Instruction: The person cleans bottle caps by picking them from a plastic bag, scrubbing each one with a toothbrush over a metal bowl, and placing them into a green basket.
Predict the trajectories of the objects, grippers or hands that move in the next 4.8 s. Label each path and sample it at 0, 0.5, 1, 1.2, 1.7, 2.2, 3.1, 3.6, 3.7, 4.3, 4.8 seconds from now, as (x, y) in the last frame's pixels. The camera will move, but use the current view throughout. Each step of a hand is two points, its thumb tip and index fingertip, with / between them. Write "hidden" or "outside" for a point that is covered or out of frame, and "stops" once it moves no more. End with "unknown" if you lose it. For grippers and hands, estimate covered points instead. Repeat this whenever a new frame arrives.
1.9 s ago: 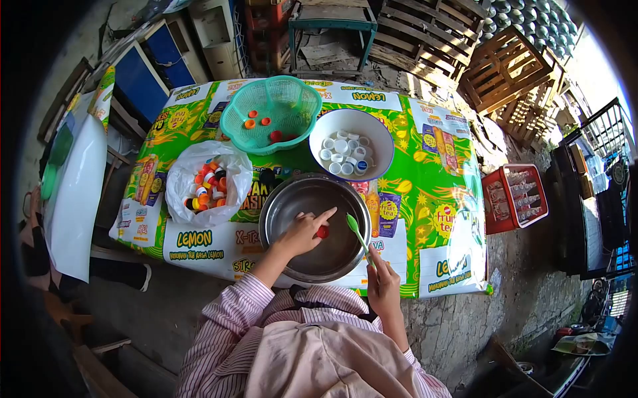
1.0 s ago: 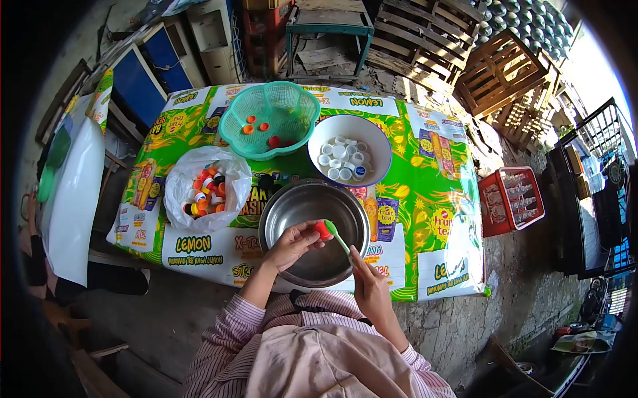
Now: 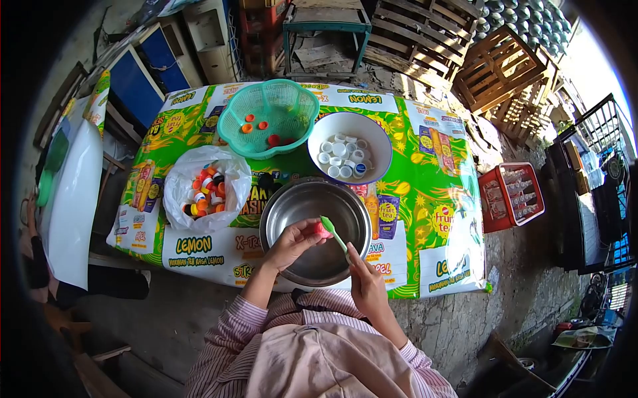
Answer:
green toothbrush: (338, 239) (335, 246) (340, 241) (333, 244) (331, 248) (334, 246) (332, 247) (330, 242) (337, 240) (359, 236) (345, 239)
red bottle cap: (322, 230) (323, 226) (314, 229) (322, 232) (317, 237) (317, 236) (316, 232) (321, 228) (318, 232) (312, 232) (282, 124)
left hand: (319, 236)/(326, 218) (317, 233)/(325, 217) (317, 239)/(309, 198) (323, 241)/(306, 194) (321, 249)/(303, 199) (320, 245)/(302, 195) (319, 242)/(298, 194) (313, 238)/(319, 222) (312, 239)/(317, 223) (311, 242)/(311, 220) (284, 130)/(272, 100)
right hand: (355, 269)/(353, 243) (352, 276)/(349, 252) (358, 273)/(356, 246) (348, 275)/(347, 248) (351, 278)/(345, 252) (351, 276)/(346, 253) (351, 276)/(345, 249) (349, 274)/(344, 247) (355, 272)/(351, 246) (371, 266)/(368, 241) (359, 266)/(357, 243)

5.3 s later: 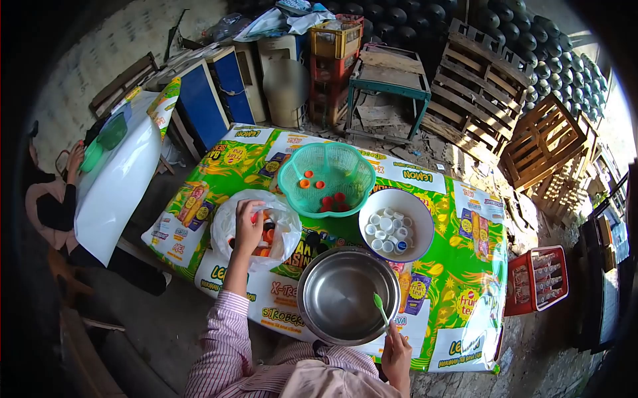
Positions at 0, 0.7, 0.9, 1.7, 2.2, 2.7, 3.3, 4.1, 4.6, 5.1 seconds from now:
green toothbrush: (384, 314) (371, 315) (369, 312) (374, 312) (385, 314) (385, 313) (371, 311) stops
red bottle cap: hidden hidden (258, 225) (256, 228) (352, 295) (350, 296) (358, 295) (355, 287) stops
left hand: (260, 213)/(262, 204) (254, 233)/(255, 221) (260, 233)/(259, 217) (259, 234)/(253, 222) (350, 301)/(361, 284) (350, 303)/(363, 280) (356, 304)/(352, 265) (351, 292)/(357, 277) (350, 291)/(358, 280) (350, 294)/(356, 288)
right hand: (387, 340)/(391, 320) (379, 339)/(380, 319) (378, 339)/(379, 320) (381, 336)/(383, 317) (389, 339)/(394, 321) (390, 339)/(395, 320) (378, 338)/(382, 317) (375, 335)/(378, 313) stops

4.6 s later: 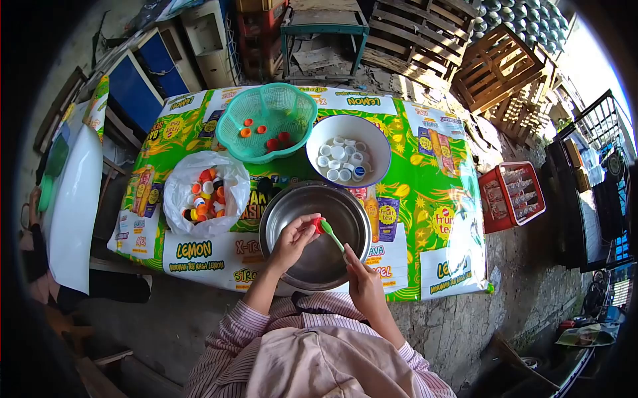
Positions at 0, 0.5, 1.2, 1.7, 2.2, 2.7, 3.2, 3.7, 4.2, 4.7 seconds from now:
green toothbrush: (337, 241) (337, 241) (336, 240) (335, 238) (325, 247) (327, 246) (329, 249) (327, 247) (337, 249) (349, 242)
red bottle cap: (319, 225) (317, 228) (315, 232) (314, 231) (312, 228) (319, 230) (314, 227) (318, 232) (316, 232) (267, 135)
left hand: (313, 228)/(319, 215) (315, 232)/(320, 224) (303, 224)/(321, 232) (302, 222)/(321, 231) (316, 238)/(307, 211) (317, 241)/(297, 192) (314, 238)/(288, 189) (315, 242)/(290, 192) (321, 242)/(292, 195) (269, 137)/(264, 131)

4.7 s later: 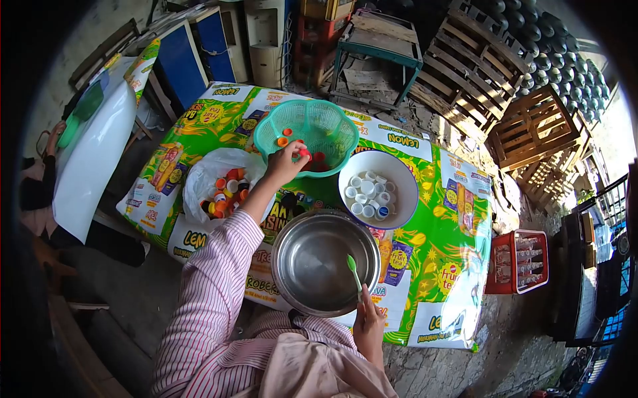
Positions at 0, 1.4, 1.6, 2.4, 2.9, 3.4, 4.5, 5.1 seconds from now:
red bottle cap: hidden (234, 177) (225, 184) (335, 262) (332, 259) (332, 265) stops
left hand: (306, 156)/(303, 148) (236, 184)/(233, 177) (232, 189)/(226, 185) (331, 266)/(341, 256) (328, 266)/(339, 221) (330, 274)/(329, 224) (332, 275)/(333, 222) (335, 274)/(338, 256)
right hand: (360, 307)/(365, 286) (354, 311)/(356, 290) (355, 308)/(357, 287) (371, 312)/(376, 292) (368, 310)/(374, 290) (356, 312)/(358, 289) (358, 304)/(361, 281) (359, 310)/(365, 287)

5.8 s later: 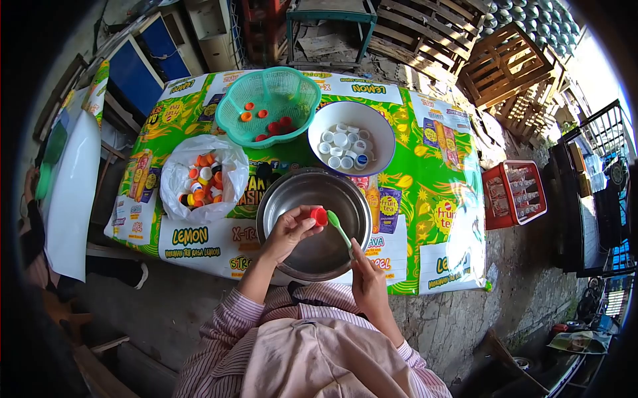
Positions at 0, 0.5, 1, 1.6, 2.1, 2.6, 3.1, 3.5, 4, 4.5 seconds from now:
green toothbrush: (343, 233) (339, 232) (338, 232) (340, 230) (333, 233) (352, 231) (355, 237) (356, 243) (341, 237) (362, 232)
red bottle cap: (319, 216) (316, 215) (314, 221) (318, 219) (317, 216) (312, 211) (311, 223) (318, 234) (279, 122) (280, 130)
left hand: (314, 219)/(322, 209) (306, 214)/(319, 206) (302, 211)/(322, 216) (308, 207)/(325, 215) (308, 209)/(322, 210) (312, 215)/(316, 203) (310, 231)/(314, 214) (318, 240)/(319, 223) (282, 128)/(274, 116) (227, 180)/(220, 174)
right hand: (352, 269)/(350, 242) (351, 263)/(351, 237) (353, 262)/(351, 237) (354, 262)/(352, 238) (350, 264)/(347, 239) (366, 262)/(364, 238) (365, 267)/(366, 244) (367, 268)/(368, 246) (360, 264)/(358, 242) (367, 261)/(373, 239)

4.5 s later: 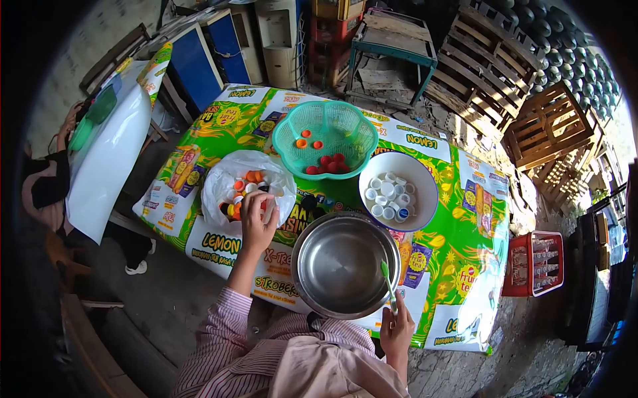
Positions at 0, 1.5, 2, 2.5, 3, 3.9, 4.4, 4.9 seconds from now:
green toothbrush: (389, 284) (399, 290) (396, 295) (390, 286) (368, 278) (360, 282) (364, 279) (369, 277)
red bottle cap: hidden (334, 255) (358, 263) (358, 261) (347, 264) stops
left hand: (274, 206)/(269, 198) (335, 263)/(345, 233) (355, 268)/(376, 236) (357, 269)/(351, 218) (348, 271)/(349, 221) (346, 277)/(337, 222) (346, 276)/(334, 220) (351, 277)/(340, 218)
right hand: (386, 311)/(397, 293) (395, 313)/(406, 295) (389, 319)/(403, 301) (392, 313)/(399, 296) (374, 307)/(379, 284) (366, 309)/(370, 288) (369, 307)/(376, 285) (374, 307)/(381, 285)

